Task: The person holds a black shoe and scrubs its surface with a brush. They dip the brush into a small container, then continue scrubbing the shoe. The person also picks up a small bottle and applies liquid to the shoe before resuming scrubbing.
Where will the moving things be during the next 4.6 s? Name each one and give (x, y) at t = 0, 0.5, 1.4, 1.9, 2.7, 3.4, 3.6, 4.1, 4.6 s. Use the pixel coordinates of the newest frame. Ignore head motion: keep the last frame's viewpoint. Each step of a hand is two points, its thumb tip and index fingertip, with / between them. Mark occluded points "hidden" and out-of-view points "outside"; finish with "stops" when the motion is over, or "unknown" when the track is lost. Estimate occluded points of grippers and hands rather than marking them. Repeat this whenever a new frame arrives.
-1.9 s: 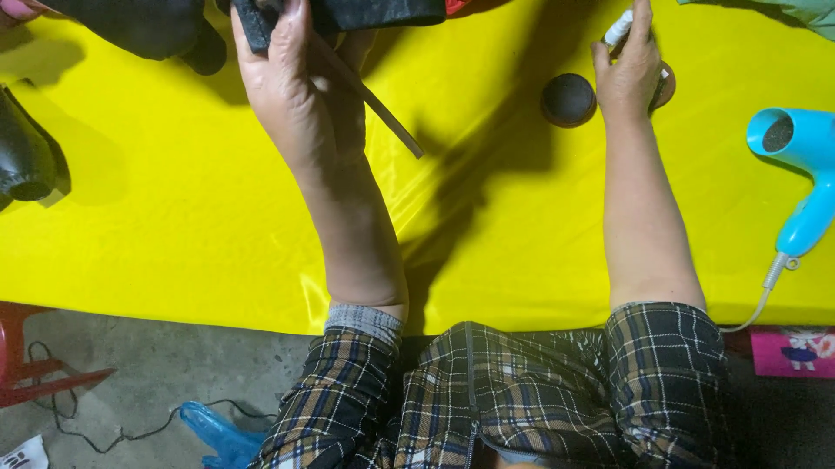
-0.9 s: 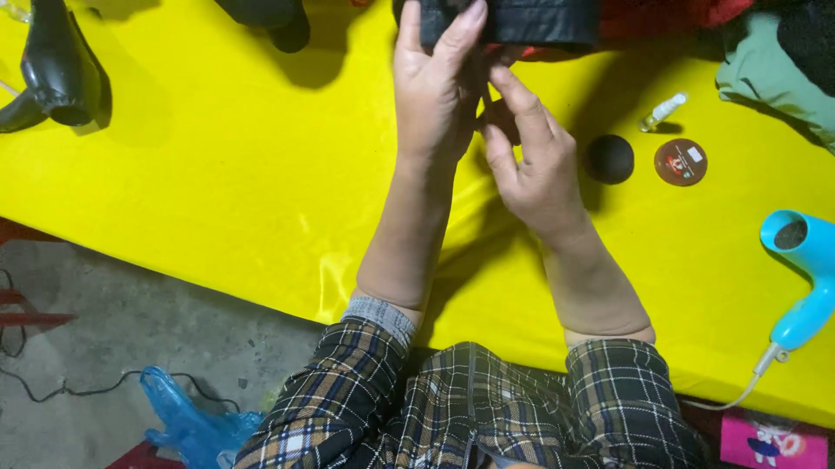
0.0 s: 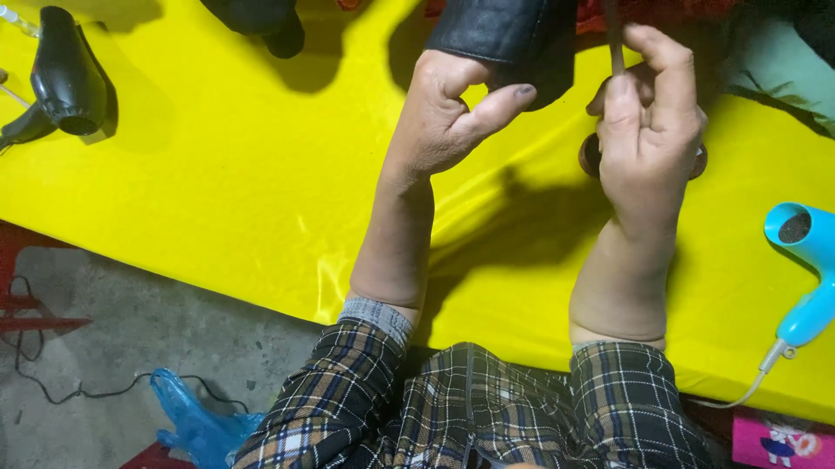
black leather shoe: (506, 36) (486, 43) (462, 48) (465, 39) (436, 37) (427, 20) (443, 24) (497, 33) (501, 38)
wooden-handled brush with blue and white knitted head: (614, 33) (601, 36) (605, 34) (588, 57) (556, 88) (537, 84) (529, 85) (644, 31) (651, 26)
left hand: (531, 88)/(498, 106) (487, 86)/(466, 106) (409, 68)/outside (418, 56)/outside (366, 39)/outside (310, 44)/outside (432, 17)/outside (481, 14)/outside (528, 76)/(518, 43)
right hand: (625, 78)/(631, 34) (611, 81)/(613, 40) (614, 91)/(620, 44) (609, 117)/(611, 69) (606, 139)/(594, 101) (580, 131)/(570, 97) (575, 129)/(561, 96) (639, 70)/(655, 17) (651, 66)/(666, 17)

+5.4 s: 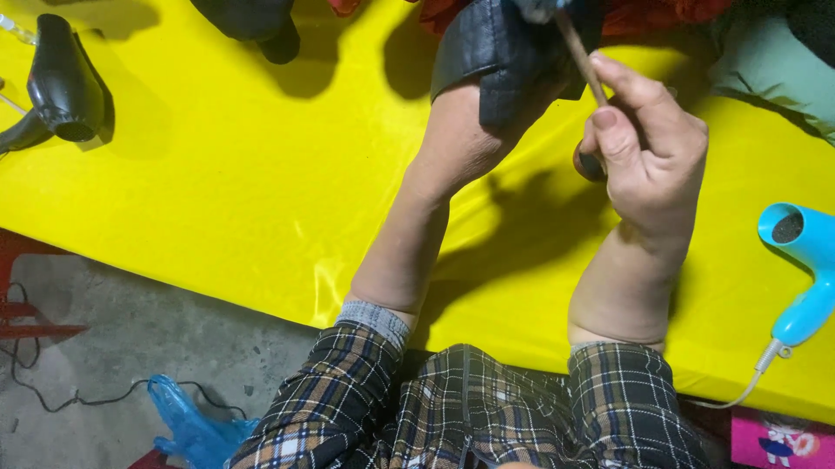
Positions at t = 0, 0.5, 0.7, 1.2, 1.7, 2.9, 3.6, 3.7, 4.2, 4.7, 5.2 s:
black leather shoe: (515, 52) (520, 58) (520, 46) (510, 23) (489, 3) (465, 23) (482, 42) (484, 45) (496, 45) (507, 48) (456, 28)
wooden-handled brush with blue and white knitted head: (574, 46) (596, 30) (545, 71) (551, 99) (606, 34) (583, 54) (592, 19) (546, 51) (575, 32) (582, 20) (552, 82)
left hand: (570, 68)/(555, 48) (568, 75)/(564, 66) (561, 71)/(554, 5) (519, 86)/(524, 78) (449, 32)/(487, 33) (480, 56)/(470, 1) (526, 89)/(522, 63) (530, 80)/(520, 40) (546, 90)/outside (555, 110)/(537, 93) (505, 90)/(516, 85)
right hand: (599, 107)/(598, 66) (608, 93)/(617, 44) (589, 129)/(586, 90) (597, 151)/(595, 113) (633, 99)/(636, 56) (611, 114)/(614, 71) (610, 83)/(613, 36) (575, 117)/(579, 71) (589, 98)/(598, 48) (590, 91)/(603, 41) (578, 136)/(584, 92)

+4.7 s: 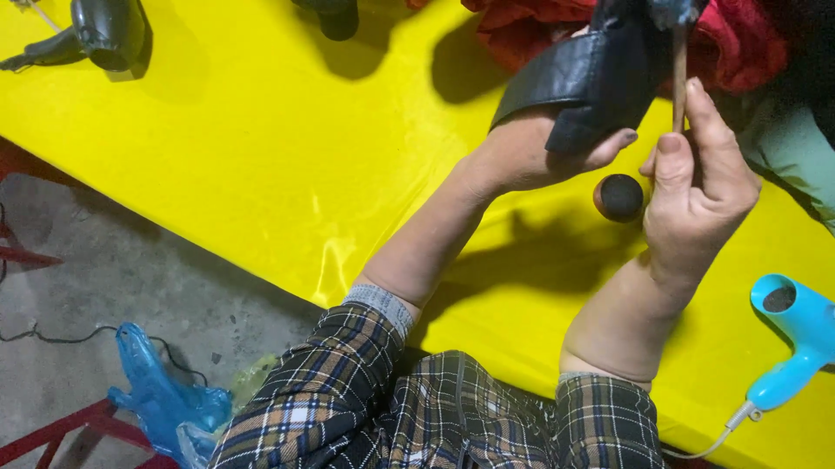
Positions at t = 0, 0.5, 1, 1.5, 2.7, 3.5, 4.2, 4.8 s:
black leather shoe: (594, 76) (561, 46) (576, 59) (558, 63) (533, 53) (534, 34) (555, 57) (581, 67)
wooden-handled brush with blue and white knitted head: (680, 65) (628, 117) (597, 112) (619, 108) (609, 123) (618, 140) (659, 92) (665, 79)
left hand: (627, 143)/(609, 124) (593, 114)/(603, 111) (591, 125)/(595, 115) (581, 122)/(580, 79) (512, 80)/(523, 32) (510, 64)/(528, 73) (563, 111)/(564, 84) (599, 139)/(596, 107)
right hand: (671, 133)/(694, 89) (643, 172)/(655, 132) (615, 172)/(625, 132) (632, 168)/(647, 128) (634, 175)/(639, 146) (647, 187)/(654, 156) (670, 163)/(683, 122) (671, 142)/(687, 100)

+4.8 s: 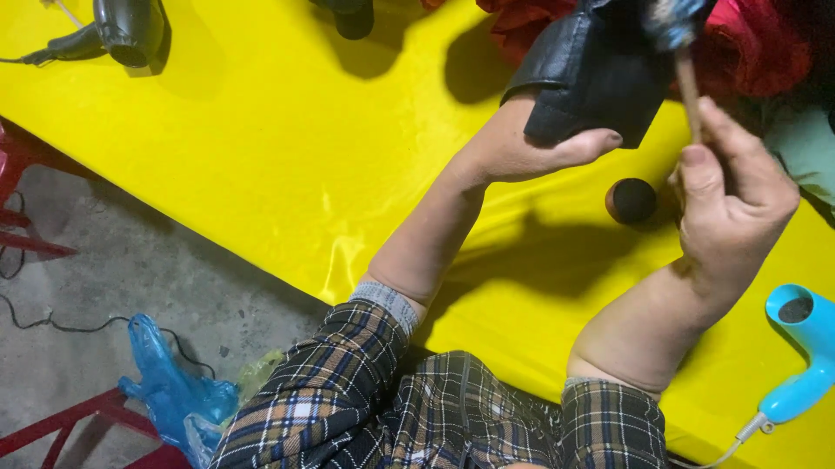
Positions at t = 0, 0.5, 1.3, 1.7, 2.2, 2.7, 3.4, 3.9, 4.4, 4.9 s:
black leather shoe: (600, 68) (605, 72) (576, 47) (573, 47) (565, 43) (550, 35) (564, 48) (601, 62) (606, 68) (587, 51)
wooden-handled brush with blue and white knitted head: (686, 81) (690, 71) (649, 108) (655, 96) (618, 125) (630, 142) (664, 110) (683, 61) (650, 63) (616, 128)
left hand: (616, 141)/(614, 109) (628, 144)/(595, 140) (598, 105)/(596, 87) (575, 91)/(574, 49) (542, 78)/(561, 36) (521, 60)/(549, 34) (547, 81)/(563, 39) (604, 130)/(606, 107) (613, 144)/(598, 146) (599, 120)/(590, 103)
right hand: (691, 145)/(709, 103) (692, 143)/(712, 105) (671, 165)/(677, 134) (671, 156)/(683, 123) (642, 175)/(651, 146) (660, 188)/(663, 159) (685, 165)/(694, 129) (684, 129)/(701, 88) (656, 134)/(671, 96) (647, 180)/(652, 149)

